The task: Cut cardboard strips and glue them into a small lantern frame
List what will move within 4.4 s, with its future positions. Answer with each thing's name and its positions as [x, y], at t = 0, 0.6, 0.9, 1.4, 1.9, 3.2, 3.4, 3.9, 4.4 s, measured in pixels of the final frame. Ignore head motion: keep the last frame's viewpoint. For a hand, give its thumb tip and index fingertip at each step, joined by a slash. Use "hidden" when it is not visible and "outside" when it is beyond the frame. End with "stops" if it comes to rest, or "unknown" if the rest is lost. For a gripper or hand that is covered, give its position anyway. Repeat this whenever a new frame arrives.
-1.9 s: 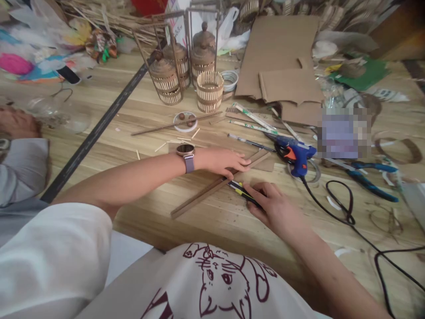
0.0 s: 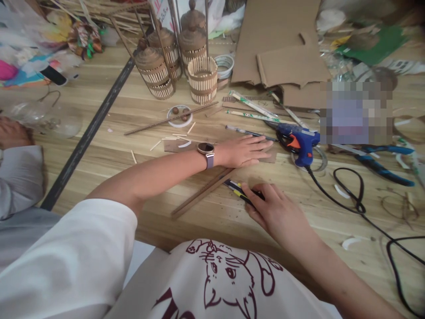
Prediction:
black and yellow utility knife: [244, 195] [234, 207] [232, 208] [225, 209] [217, 216] [207, 227] [215, 228] [217, 229] [230, 231]
long narrow cardboard strip: [219, 181] [220, 180] [220, 179] [210, 188] [208, 190] [206, 193] [234, 171] [226, 167] [227, 173]
long narrow cardboard strip: hidden hidden hidden hidden hidden hidden [229, 169] [228, 155] [227, 168]
right hand: [251, 201]/[242, 186] [246, 210]/[233, 195] [242, 213]/[229, 199] [234, 214]/[222, 199] [226, 220]/[215, 205] [218, 230]/[204, 218] [228, 230]/[212, 216] [225, 232]/[215, 218] [255, 195]/[251, 180]

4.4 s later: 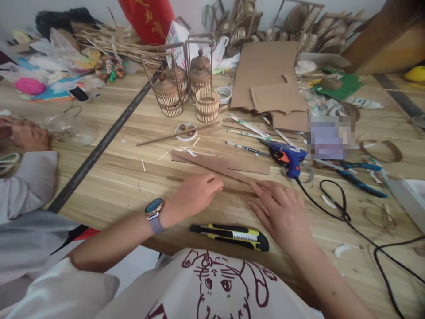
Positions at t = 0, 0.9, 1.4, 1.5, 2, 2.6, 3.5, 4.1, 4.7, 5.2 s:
black and yellow utility knife: [230, 235] [230, 235] [258, 216] [256, 205] [237, 190] [238, 188] [240, 189] [243, 190] [240, 189] [241, 187]
long narrow cardboard strip: [227, 181] [212, 168] [207, 172] [217, 176] [223, 173] stops
left hand: [217, 187]/[216, 189] [200, 155]/[204, 159] [209, 168]/[215, 166] [217, 177]/[222, 172] [221, 186]/[227, 179] [218, 184]/[226, 173] [219, 187]/[229, 180] [218, 187]/[229, 181] [219, 186]/[229, 183] [218, 188]/[228, 186]
right hand: [252, 200]/[249, 187] [242, 206]/[236, 195] [258, 220]/[256, 214] [253, 211]/[253, 200] [234, 198]/[238, 186] [234, 196]/[239, 182] [236, 197]/[240, 184] [238, 197]/[243, 183] [236, 195]/[241, 183] [236, 193]/[242, 180]

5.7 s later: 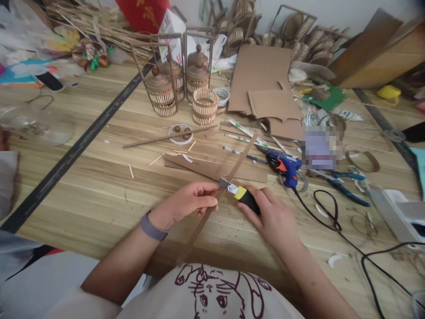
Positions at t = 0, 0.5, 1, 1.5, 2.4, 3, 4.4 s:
black and yellow utility knife: [246, 198] [250, 198] [266, 195] [277, 205] [274, 236] stops
long narrow cardboard strip: [223, 187] [224, 190] [222, 197] [223, 197] [219, 168] [148, 167] [281, 197]
left hand: [217, 203]/[231, 192] [216, 205]/[232, 194] [216, 209]/[231, 198] [218, 208]/[230, 199] [215, 181]/[220, 178] [156, 157]/[157, 153] [138, 126]/[143, 128]
right hand: [240, 203]/[244, 189] [244, 203]/[247, 191] [256, 200]/[260, 188] [266, 210]/[269, 196] [265, 236]/[265, 214] [252, 186]/[249, 189] [266, 193]/[254, 202]

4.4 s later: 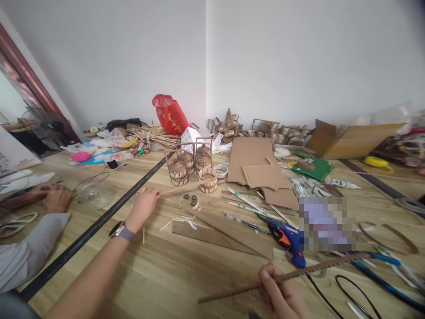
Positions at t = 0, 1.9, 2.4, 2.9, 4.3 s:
long narrow cardboard strip: [282, 278] [247, 238] hidden hidden [206, 257]
round woven stick basket tier: [208, 176] [279, 264] hidden hidden outside
round woven stick basket tier: [208, 186] [276, 288] hidden hidden [235, 251]
left hand: [158, 195]/[161, 196] [255, 248]/[254, 236] unknown
right hand: [262, 269]/[260, 286] [315, 285]/[285, 278] [275, 261]/[257, 260] outside [248, 261]/[240, 246]

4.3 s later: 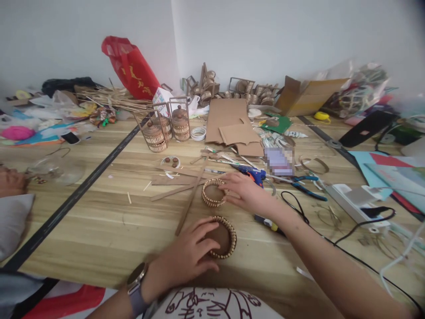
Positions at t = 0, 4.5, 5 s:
long narrow cardboard strip: [191, 200] [191, 200] [185, 190]
round woven stick basket tier: [214, 192] [215, 166] [215, 166]

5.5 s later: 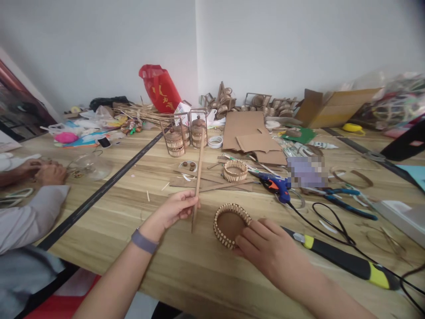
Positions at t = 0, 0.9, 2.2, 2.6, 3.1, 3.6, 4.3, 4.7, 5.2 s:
long narrow cardboard strip: [199, 179] [284, 160] [288, 148] [285, 160] [244, 196] [246, 187] stops
long narrow cardboard strip: [212, 187] [212, 187] [212, 187] [209, 189] [213, 187] [217, 185] [209, 169] [214, 154] [288, 137]
round woven stick basket tier: [232, 226] [236, 198] [231, 198] [231, 201] [231, 201] [237, 202] [233, 204] stops
left hand: [205, 198]/[199, 203] [253, 218]/[251, 224] [233, 213]/[236, 212] [196, 189]/[198, 188] [180, 190]/[183, 189] [184, 190]/[189, 190] [218, 191]/[216, 193] [232, 199]/[221, 199] [229, 211]/[237, 202]
right hand: [237, 241]/[245, 248] [254, 212]/[248, 212] [241, 206]/[238, 209] [278, 191]/[275, 183] [248, 213]/[241, 201] [249, 211]/[243, 210] [242, 214]/[234, 212] [241, 216]/[234, 209] [245, 213]/[246, 218]

